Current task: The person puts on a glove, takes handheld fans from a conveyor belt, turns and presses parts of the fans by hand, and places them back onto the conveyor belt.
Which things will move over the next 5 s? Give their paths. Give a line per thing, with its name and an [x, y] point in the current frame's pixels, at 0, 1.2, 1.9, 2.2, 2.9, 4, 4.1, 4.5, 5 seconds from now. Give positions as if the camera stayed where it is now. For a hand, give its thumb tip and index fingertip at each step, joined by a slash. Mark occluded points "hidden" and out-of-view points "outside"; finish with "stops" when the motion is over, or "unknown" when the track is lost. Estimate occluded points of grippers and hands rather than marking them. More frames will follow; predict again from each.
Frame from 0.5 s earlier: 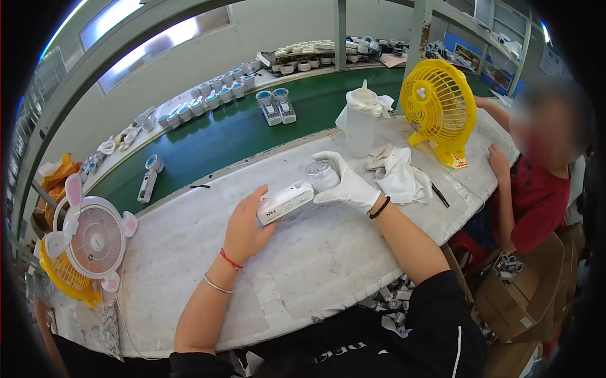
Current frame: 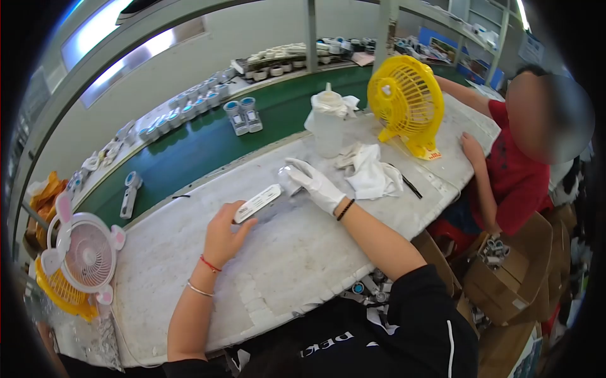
white handheld fan with blue center: [269, 195] [174, 168] stops
white handheld fan with blue center: [236, 117] [226, 117] [260, 181] [255, 198] [264, 212] [259, 213] [259, 211] [255, 215] [260, 209]
white handheld fan with blue center: [252, 114] [239, 117] [278, 197] stops
left hand: [255, 220]/[247, 207] [247, 128]/[221, 120] [266, 219]/[247, 183] [260, 217]/[254, 205] [269, 252]/[269, 219] [268, 252]/[270, 221] [267, 250]/[269, 220] [246, 226]/[271, 234] [243, 223]/[273, 232]
right hand: [289, 177]/[286, 163] [276, 207]/[274, 200] [282, 183]/[291, 156] [283, 185]/[290, 157] [273, 206]/[267, 185] [274, 201]/[267, 185] [273, 202]/[266, 186] [277, 193]/[269, 186] [292, 173]/[281, 179]

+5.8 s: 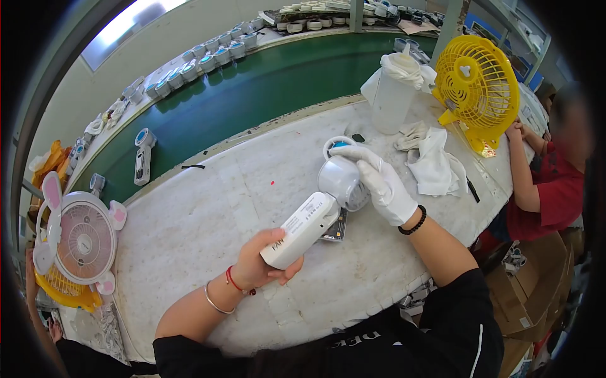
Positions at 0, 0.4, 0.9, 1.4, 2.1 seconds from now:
white handheld fan with blue center: [316, 213] [320, 205] [318, 201] [285, 177] [210, 117]
left hand: [285, 232]/[316, 229] [302, 238]/[286, 199] [298, 237]/[285, 203] [262, 200]/[280, 210] [346, 233]/[331, 182]
right hand: [350, 168]/[335, 150] [354, 219]/[337, 149] [348, 199]/[340, 145] [367, 149]/[363, 126] [334, 172]/[339, 141]

